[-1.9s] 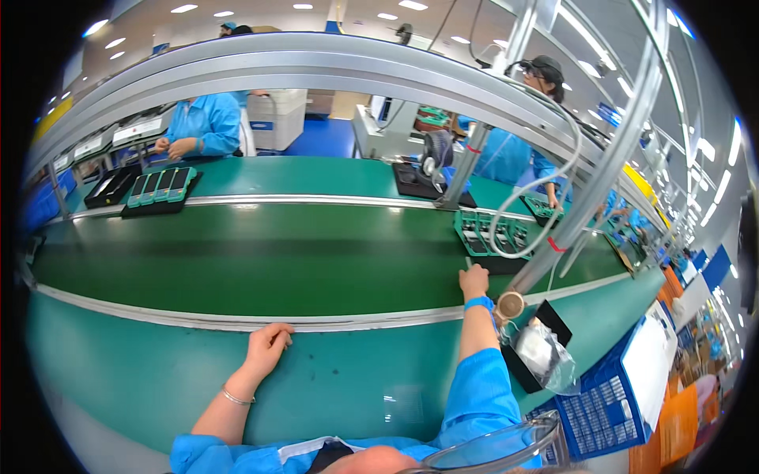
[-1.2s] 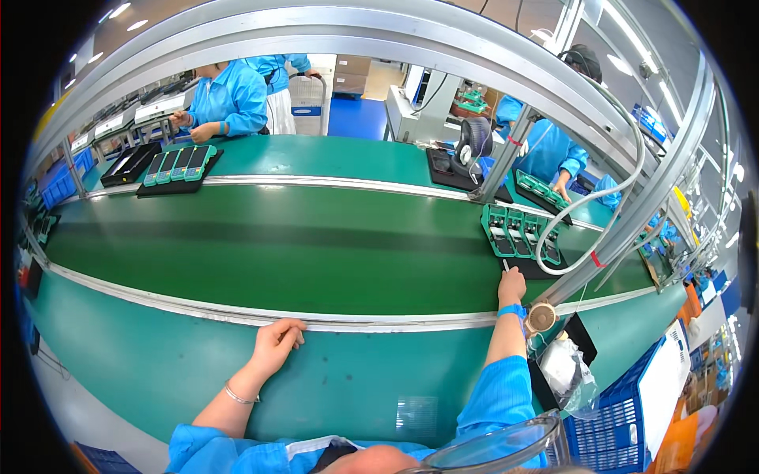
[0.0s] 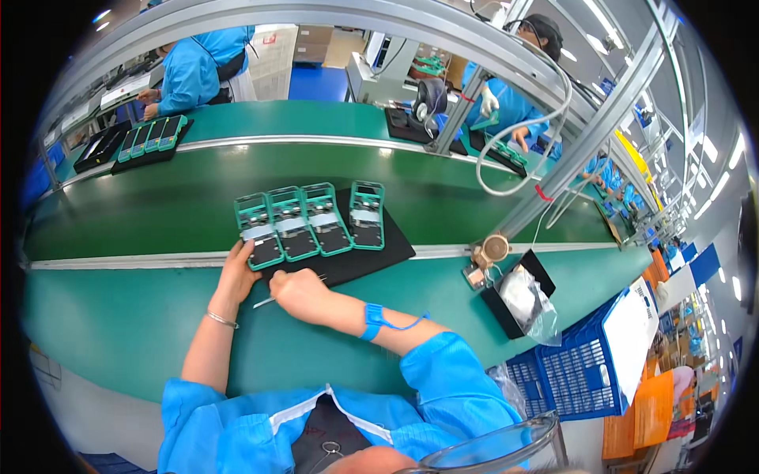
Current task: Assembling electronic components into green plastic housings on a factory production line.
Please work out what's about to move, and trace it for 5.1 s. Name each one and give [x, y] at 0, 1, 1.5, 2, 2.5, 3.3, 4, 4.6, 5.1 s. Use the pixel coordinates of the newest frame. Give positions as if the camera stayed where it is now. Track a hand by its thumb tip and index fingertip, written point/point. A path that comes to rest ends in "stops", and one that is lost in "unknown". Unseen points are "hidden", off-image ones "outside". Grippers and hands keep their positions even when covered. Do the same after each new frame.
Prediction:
black foam mat: [332, 239] [272, 290] [280, 311] stops
green plastic housing: [257, 231] [209, 260] [213, 284] stops
green plastic housing: [292, 224] [243, 257] [250, 280] stops
green plastic housing: [325, 219] [281, 259] [288, 282] stops
green plastic housing: [366, 216] [320, 265] [325, 283] stops
metal tweezers: [285, 293] [348, 300] [355, 327] [441, 336] [418, 384] [409, 382] [339, 296] stops
clear plastic sheet of adhesive strips: [387, 345] [387, 345] [389, 341] [391, 337] [392, 339] [390, 335] [380, 331] stops
left hand: [251, 242]/[257, 236] [200, 265]/[193, 253] [203, 289]/[195, 273] [334, 368]/[345, 344] [367, 403]/[382, 375] [369, 403]/[381, 374] [314, 306]/[314, 286] stops
right hand: [281, 295]/[282, 292] [335, 315]/[346, 274] [344, 334]/[350, 297] [430, 328]/[415, 326] [411, 388]/[405, 374] [408, 387]/[400, 376] [340, 302]/[331, 291] stops

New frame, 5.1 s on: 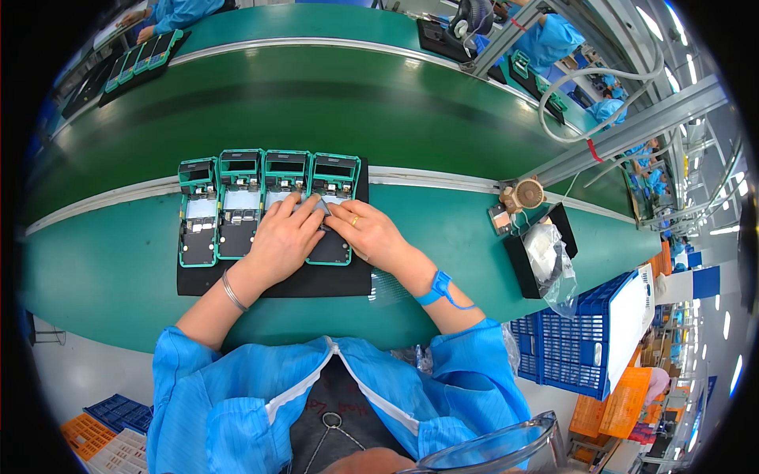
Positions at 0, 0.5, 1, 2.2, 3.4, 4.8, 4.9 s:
metal tweezers: [340, 222] [424, 316] [410, 321] [293, 218] [421, 310] [249, 215] [247, 215]
clear plastic sheet of adhesive strips: [388, 287] [388, 287] [399, 275] hidden [393, 265] stops
left hand: [319, 233]/[321, 213] [356, 308]/[367, 292] [363, 337]/[378, 317] [271, 229]/[273, 210] [344, 313]/[358, 293] [231, 225]/[231, 208] [232, 225]/[231, 209]
right hand: [344, 234]/[330, 218] [415, 316]/[409, 303] [411, 332]/[403, 318] [300, 228]/[283, 214] [412, 307]/[409, 295] [256, 229]/[240, 213] [255, 228]/[239, 212]

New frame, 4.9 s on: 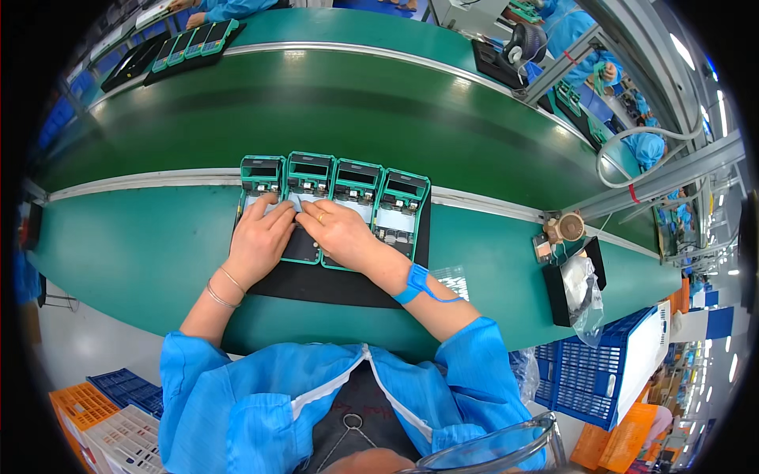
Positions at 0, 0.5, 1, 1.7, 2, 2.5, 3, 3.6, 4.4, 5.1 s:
metal tweezers: [308, 219] [308, 216] [347, 229] [454, 336] [450, 331] [381, 289] [266, 217] [265, 216] [432, 233] [494, 242]
clear plastic sheet of adhesive strips: [447, 284] [447, 284] [447, 284] [426, 283] [419, 279] [447, 288] stops
left hand: [290, 226]/[292, 211] [289, 224]/[291, 208] [294, 231]/[297, 216] [403, 342]/[424, 324] [402, 339]/[423, 319] [317, 261]/[322, 254] [248, 229]/[250, 214] stops
right hand: [314, 233]/[301, 215] [313, 232]/[300, 213] [353, 246]/[340, 230] [448, 340]/[447, 329] [448, 339]/[443, 326] [376, 294]/[367, 283] [273, 232]/[259, 217] [271, 232]/[262, 219] [415, 217]/[407, 204] [489, 236]/[487, 227]

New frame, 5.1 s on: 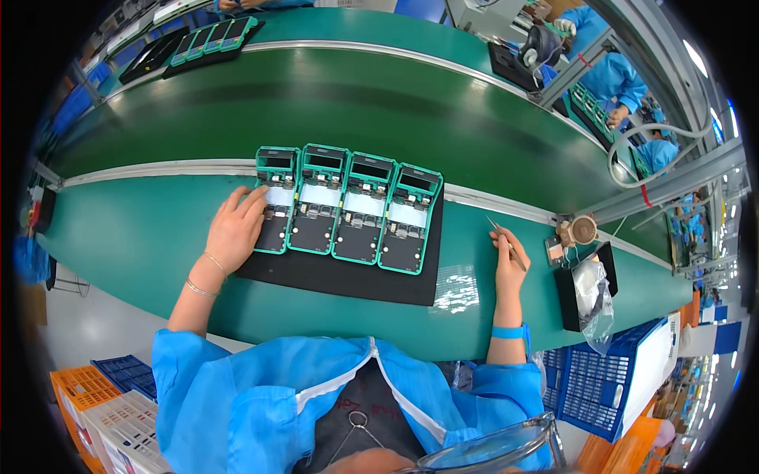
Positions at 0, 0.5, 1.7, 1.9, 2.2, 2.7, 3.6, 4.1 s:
black foam mat: [339, 238] [344, 234] [339, 251] [331, 261] [351, 295] stops
green plastic housing: [274, 199] [274, 199] [265, 230] [258, 242] [270, 246] stops
green plastic housing: [318, 199] [318, 199] [311, 225] [304, 238] [315, 253] stops
green plastic housing: [363, 209] [363, 209] [361, 226] [354, 236] [365, 269] stops
green plastic housing: [409, 219] [409, 219] [411, 235] [403, 245] [415, 290] stops
metal tweezers: [506, 243] [504, 243] [504, 303] [501, 352] [510, 359] [509, 353] [518, 344] [526, 340]
clear plastic sheet of adhesive strips: [455, 289] [455, 289] [455, 289] [455, 289] [455, 289] [447, 313] [485, 338] [485, 338]
left hand: [260, 217]/[263, 202] [316, 303]/[322, 288] [346, 268]/[343, 254] [343, 263]/[336, 254] [409, 374]/[416, 364] [430, 421]/[450, 404] [454, 370]/[459, 357] [462, 349]/[461, 341]
right hand: [502, 237]/[500, 227] [498, 236]/[496, 228] [499, 301]/[497, 289] [496, 350]/[494, 340] [502, 357]/[503, 346] [503, 351]/[503, 340] [513, 341]/[512, 333] [522, 337]/[520, 328]

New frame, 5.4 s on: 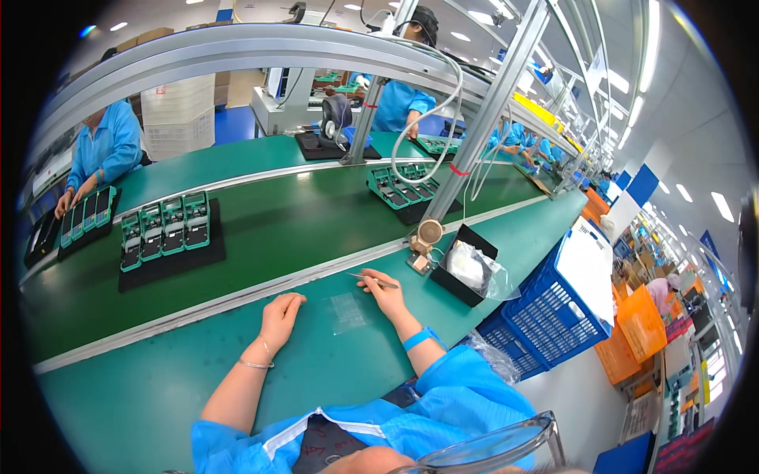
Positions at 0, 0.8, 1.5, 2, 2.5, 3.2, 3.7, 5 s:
metal tweezers: [375, 280] [409, 221] [384, 212] [323, 255] [378, 328] [383, 335] [409, 340] [315, 318]
clear plastic sheet of adhesive strips: [347, 313] [347, 313] [347, 313] [347, 313] [347, 313] [374, 322] [376, 323] [374, 313]
black foam mat: [415, 199] [407, 200] [394, 199] [343, 236] [294, 306] [276, 354] [282, 350] [282, 350]
green plastic housing: [385, 188] [382, 190] [360, 186] [290, 230] [235, 300] [212, 343] stops
green plastic housing: [401, 185] [398, 187] [379, 185] [315, 221] [258, 288] [236, 337] [245, 336] [245, 336]
green plastic housing: [415, 182] [413, 184] [397, 185] [340, 214] [286, 278] [269, 325] [275, 321] [275, 321]
green plastic housing: [429, 180] [426, 181] [413, 186] [361, 207] [310, 266] [298, 314] [305, 312] [305, 312]
left hand: [298, 301]/[302, 300] [297, 301]/[304, 302] [298, 293]/[306, 297] [272, 266]/[284, 271] [226, 317]/[216, 302] [214, 354]/[190, 348] [364, 372]/[367, 348] [300, 339]/[297, 320]
right hand: [365, 277]/[361, 271] [397, 220]/[393, 216] [376, 212]/[378, 220] [306, 266]/[316, 279] [380, 327]/[366, 316] [384, 331]/[383, 320] [399, 343]/[394, 333] [320, 326]/[308, 318]

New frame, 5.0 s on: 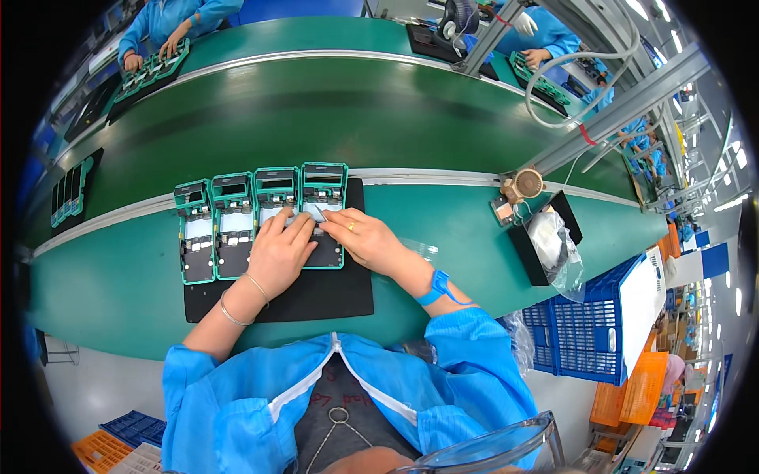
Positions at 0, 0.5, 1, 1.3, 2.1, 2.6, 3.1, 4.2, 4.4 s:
metal tweezers: [336, 225] [329, 224] [330, 225] [354, 231] [427, 317] [393, 277] [283, 231] [362, 245] [428, 294]
clear plastic sheet of adhesive strips: [416, 252] [416, 252] [416, 252] [416, 252] [413, 267] [404, 263] stops
left hand: [308, 246]/[312, 221] [309, 247]/[311, 221] [311, 244]/[311, 222] [314, 246]/[314, 223] [377, 324]/[396, 301] [354, 308]/[365, 288] [267, 248]/[265, 230] [271, 248]/[268, 232] [303, 272]/[304, 251]
right hand: [339, 239]/[326, 224] [336, 240]/[321, 224] [335, 240]/[321, 225] [358, 245]/[343, 231] [421, 320]/[417, 308] [390, 283]/[379, 270] [294, 246]/[278, 233] [361, 254]/[350, 239] [416, 288]/[412, 275]

